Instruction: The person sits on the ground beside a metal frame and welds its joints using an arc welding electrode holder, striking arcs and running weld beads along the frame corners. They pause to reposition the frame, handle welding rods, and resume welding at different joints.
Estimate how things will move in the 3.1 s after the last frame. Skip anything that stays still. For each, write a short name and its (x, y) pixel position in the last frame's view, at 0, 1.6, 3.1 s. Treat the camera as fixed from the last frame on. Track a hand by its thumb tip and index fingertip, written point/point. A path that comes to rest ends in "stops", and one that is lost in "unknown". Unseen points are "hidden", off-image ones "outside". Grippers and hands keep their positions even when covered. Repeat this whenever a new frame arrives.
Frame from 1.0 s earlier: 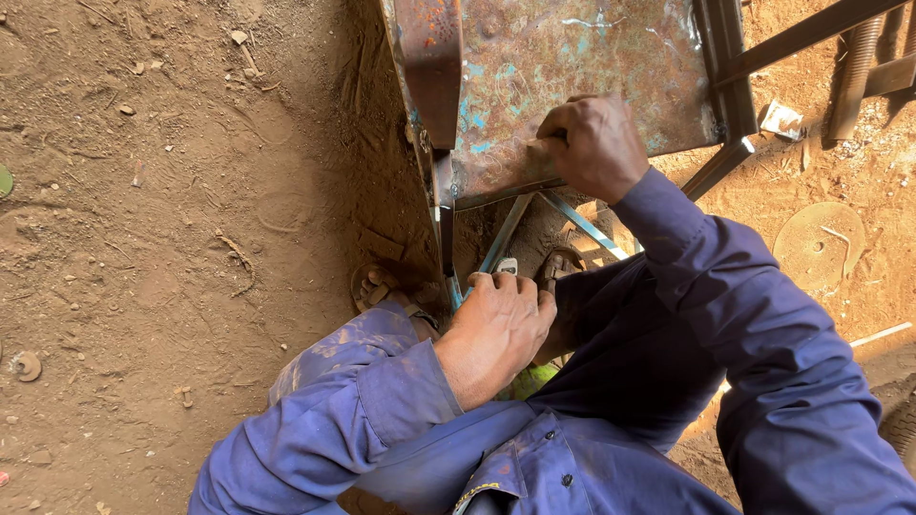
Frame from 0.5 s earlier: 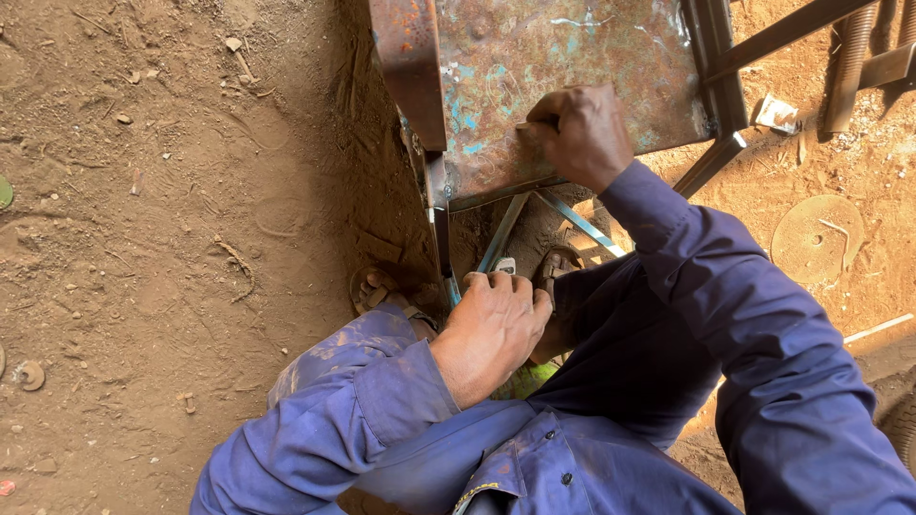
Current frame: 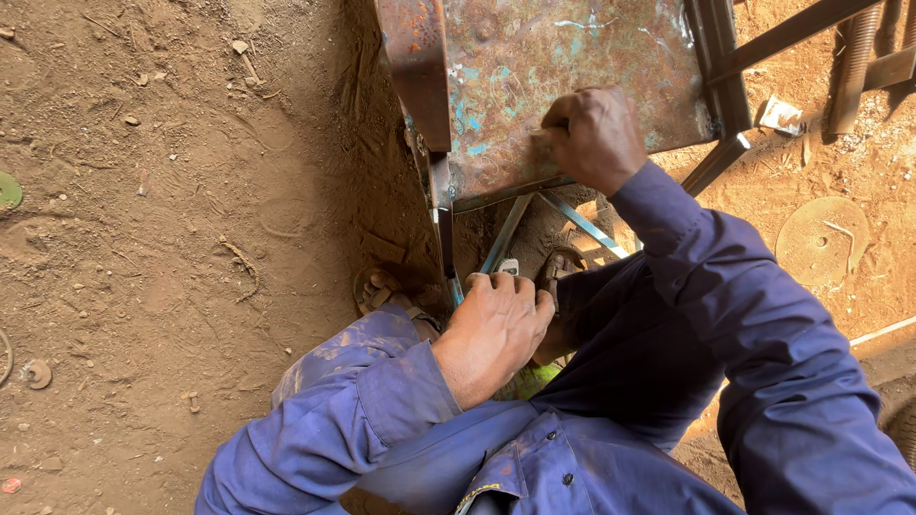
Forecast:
left hand: (535, 329)/(539, 290) (507, 218)/(510, 180) (502, 217)/(506, 144)
right hand: (550, 120)/(547, 128) (558, 164)/(556, 139) (423, 286)/(415, 253)

